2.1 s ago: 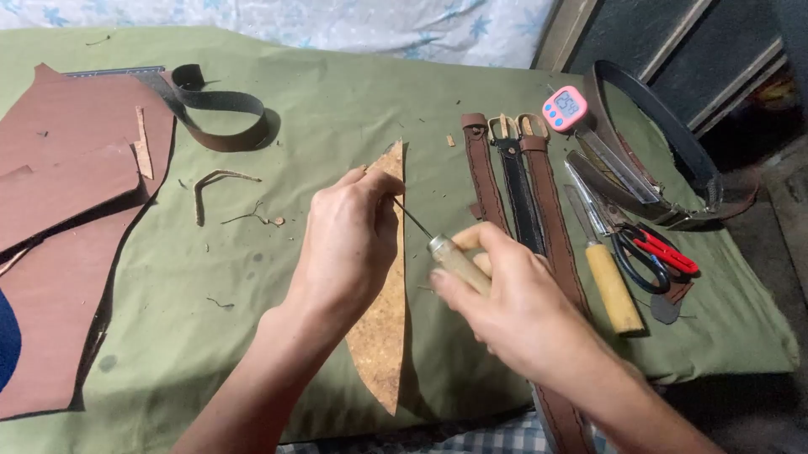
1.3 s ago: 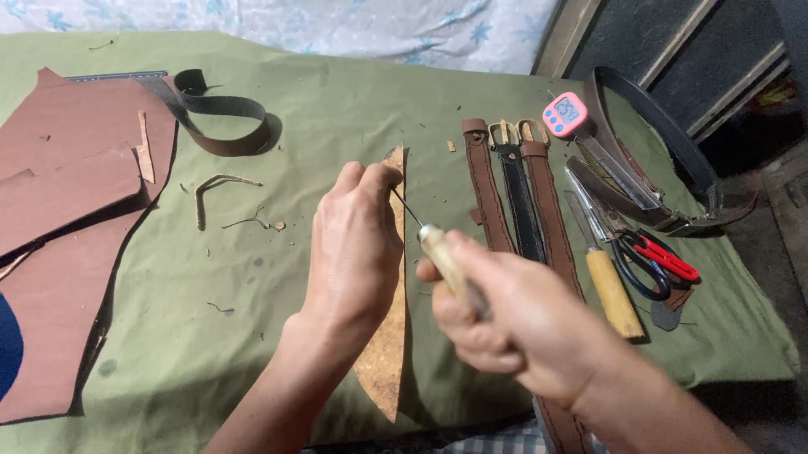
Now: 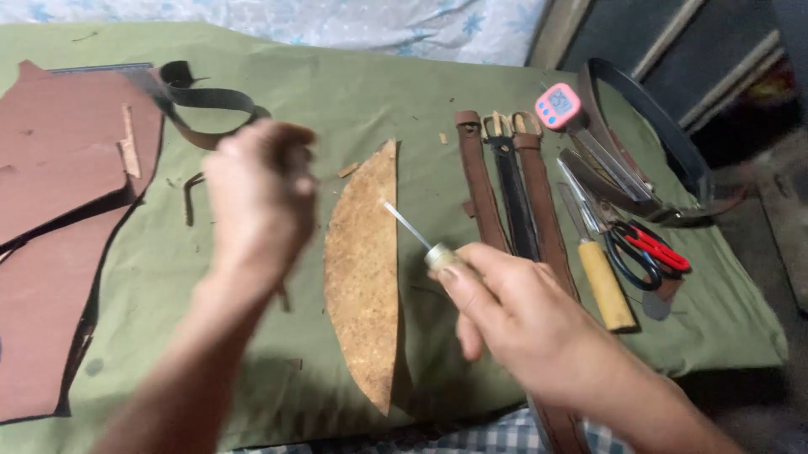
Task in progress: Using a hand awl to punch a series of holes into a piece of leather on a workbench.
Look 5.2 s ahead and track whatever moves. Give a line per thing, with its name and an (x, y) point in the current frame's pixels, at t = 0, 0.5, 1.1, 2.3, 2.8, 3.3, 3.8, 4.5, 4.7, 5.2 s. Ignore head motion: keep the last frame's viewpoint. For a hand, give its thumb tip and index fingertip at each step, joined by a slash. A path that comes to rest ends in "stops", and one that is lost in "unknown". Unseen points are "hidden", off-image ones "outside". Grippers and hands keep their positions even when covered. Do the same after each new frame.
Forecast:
awl with pale wooden handle: (439, 259) (429, 219) (423, 235) (444, 155) (397, 211) (412, 261) (408, 250) (410, 249) (404, 249) (400, 249)
narrow leather strip: (282, 290) (349, 225) (379, 210) (306, 165) (275, 228) (321, 253) (321, 253) (296, 264) stops
left hand: (286, 151)/(316, 138) (341, 143)/(345, 127) (327, 151)/(326, 141) (281, 174)/(272, 174) (326, 230)/(322, 235) (360, 255)/(359, 261) (356, 256)/(359, 261) (359, 261)/(363, 258) stops
right hand: (442, 273)/(465, 316) (387, 235)/(387, 233) (390, 229)/(372, 263) (408, 180)/(405, 180) (383, 216)/(398, 211) (418, 275)/(405, 263) (410, 253)/(409, 250) (417, 249)/(412, 245) (408, 252)/(405, 253) (405, 251)/(405, 241)

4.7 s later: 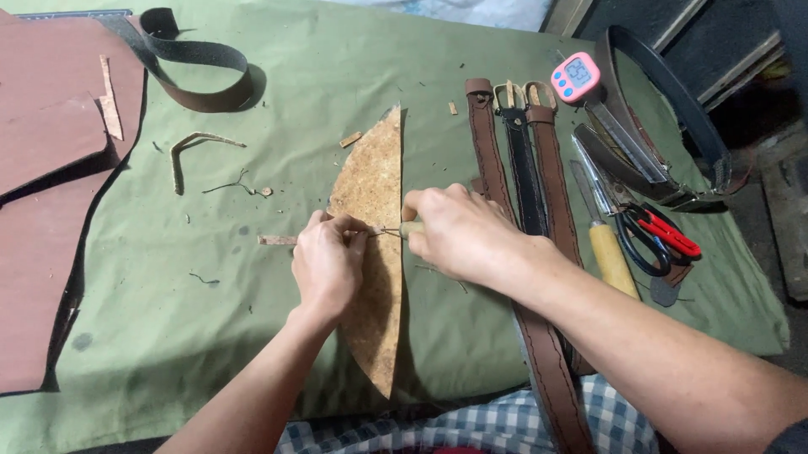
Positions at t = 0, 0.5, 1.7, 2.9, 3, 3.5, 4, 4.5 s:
awl with pale wooden handle: (412, 228) (407, 227) hidden (388, 203) stops
narrow leather strip: (292, 240) (291, 240) (274, 241) (289, 244) stops
left hand: (359, 238)/(365, 234) (360, 239)/(366, 235) (361, 219)/(345, 193) (367, 238)/(370, 236) stops
right hand: (416, 232)/(412, 232) (413, 230)/(412, 218) (291, 159)/(343, 170) (385, 198)/(395, 202) stops

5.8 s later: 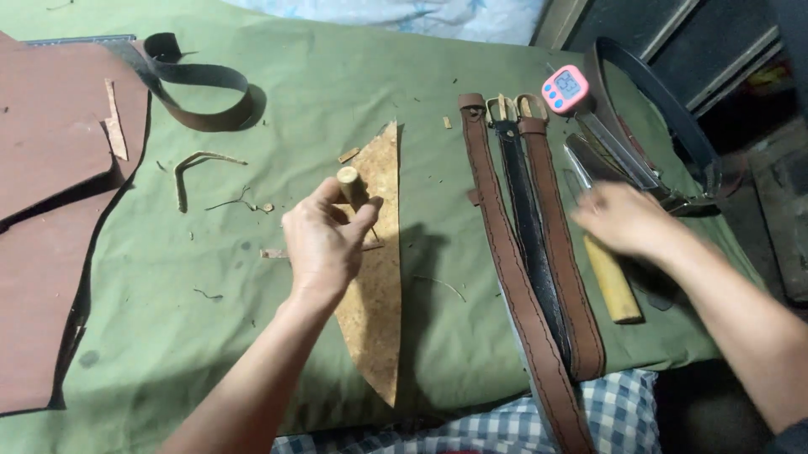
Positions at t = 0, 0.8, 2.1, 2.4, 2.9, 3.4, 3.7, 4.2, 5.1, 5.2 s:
awl with pale wooden handle: (357, 194) (378, 197) (373, 204) (373, 206) (377, 207) (376, 210) (376, 205) (375, 205) (384, 209) (391, 207)
chisel with yellow wooden handle: (598, 250) (457, 190) (415, 214) (415, 224) (397, 195) (400, 218) (405, 201) (435, 143) (505, 153) (571, 180)
left hand: (376, 202)/(361, 209) (393, 206)/(384, 221) (390, 210)/(375, 225) (389, 214)/(376, 226) (401, 212)/(384, 225) (394, 211)/(377, 231) (392, 218)/(375, 229) (390, 211)/(374, 232) (399, 216)/(382, 236) (403, 219)/(388, 232)
right hand: (571, 213)/(581, 205) (464, 240)/(477, 195) (429, 260)/(426, 222) (424, 273)/(422, 237) (412, 257)/(411, 205) (416, 274)/(413, 241) (413, 256)/(420, 210) (433, 224)/(448, 156) (495, 210)/(507, 179) (559, 217)/(575, 192)

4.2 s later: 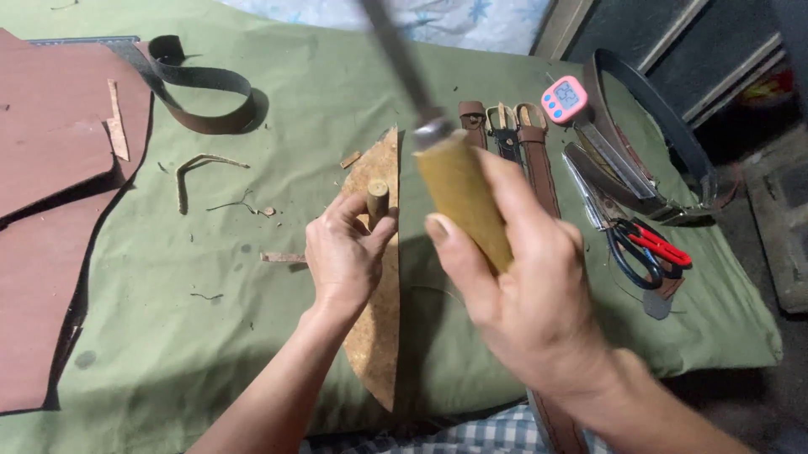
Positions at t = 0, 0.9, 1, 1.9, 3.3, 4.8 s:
awl with pale wooden handle: (377, 207) (386, 211) (393, 209) (375, 194) (433, 204) (420, 214)
narrow leather strip: (297, 257) (297, 257) (297, 257) (295, 260) (355, 150) (299, 271)
chisel with yellow wooden handle: (441, 145) (509, 156) (573, 185) (584, 249) stops
tan half-moon leather piece: (386, 274) (386, 274) (386, 274) (388, 264) (357, 221) (357, 221)
left hand: (392, 213)/(376, 234) (401, 218)/(384, 237) (405, 221)/(391, 233) (390, 202)/(378, 218) (364, 161)/(355, 116) (347, 137)/(368, 140)
right hand: (437, 225)/(453, 158) (497, 212)/(509, 182) (561, 221)/(576, 197) (573, 253)/(591, 226) (449, 257)/(430, 216) (435, 256)/(425, 220)

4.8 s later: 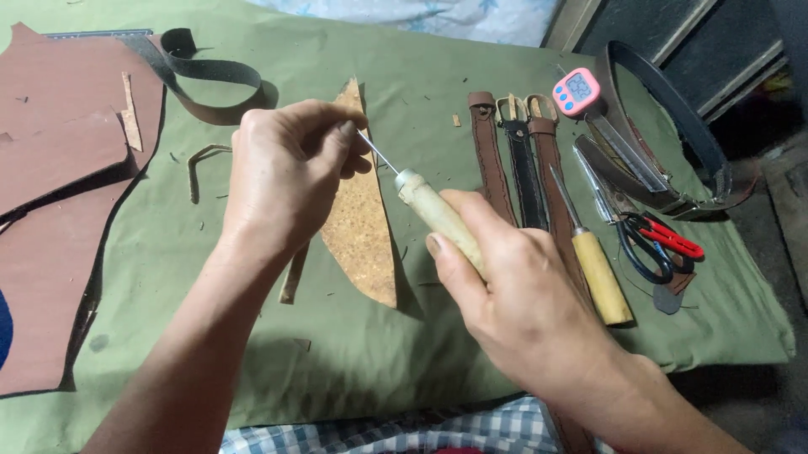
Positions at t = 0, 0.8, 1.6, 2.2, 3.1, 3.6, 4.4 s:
awl with pale wooden handle: (423, 202) (435, 189) (417, 209) (422, 204) (493, 226) (489, 205) (470, 241)
narrow leather strip: (300, 256) (306, 251) (322, 240) (302, 245) (311, 226) (309, 235) (305, 250)
tan half-moon leather piece: (359, 212) (359, 212) (359, 212) (359, 212) (364, 199) (383, 210) (383, 210)
left hand: (350, 124)/(371, 127) (360, 134)/(371, 134) (358, 131)/(367, 131) (351, 150)/(372, 150) (386, 251)/(334, 235) (381, 202)/(346, 216) (385, 228)/(383, 218)
right hand: (438, 243)/(429, 208) (479, 191)/(429, 203) (428, 247)/(421, 233) (458, 207)/(409, 230) (506, 230)/(467, 244) (492, 230)/(471, 230) (481, 259)/(472, 231)

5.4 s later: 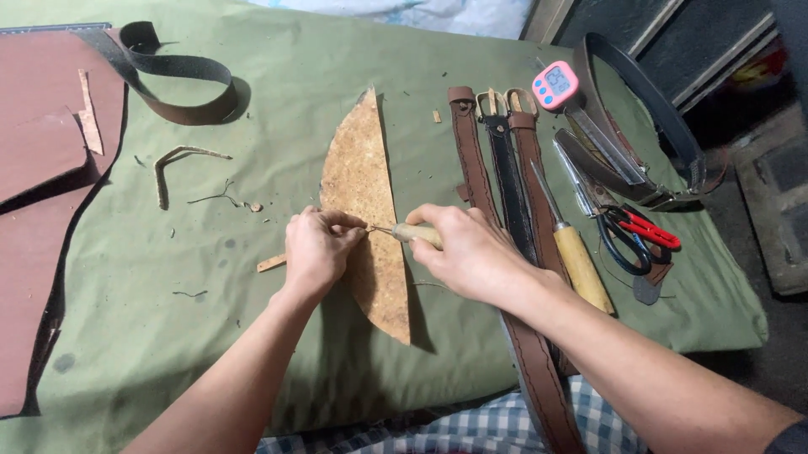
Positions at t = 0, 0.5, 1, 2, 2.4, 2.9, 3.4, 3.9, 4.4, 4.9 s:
awl with pale wooden handle: (413, 233) (412, 234) (399, 221) (362, 200) (361, 202) (365, 176) (360, 174) (366, 178) stops
chisel with yellow wooden handle: (567, 237) (567, 237) (567, 237) (567, 237) (567, 237) (567, 237) (573, 172) (408, 194) (412, 152) (439, 108)
left hand: (361, 234)/(360, 227) (358, 234)/(359, 227) (358, 236)/(358, 229) (378, 212)/(352, 170) (374, 203)/(359, 190) (369, 199)/(352, 207) (367, 198)/(355, 210) stops
right hand: (421, 244)/(409, 227) (418, 244)/(406, 227) (401, 222)/(397, 214) (374, 210)/(390, 194) (354, 194)/(358, 168) (570, 264)/(593, 271) (579, 210)/(596, 191) (429, 243)/(427, 190) (429, 218)/(432, 142) (439, 194)/(473, 109)

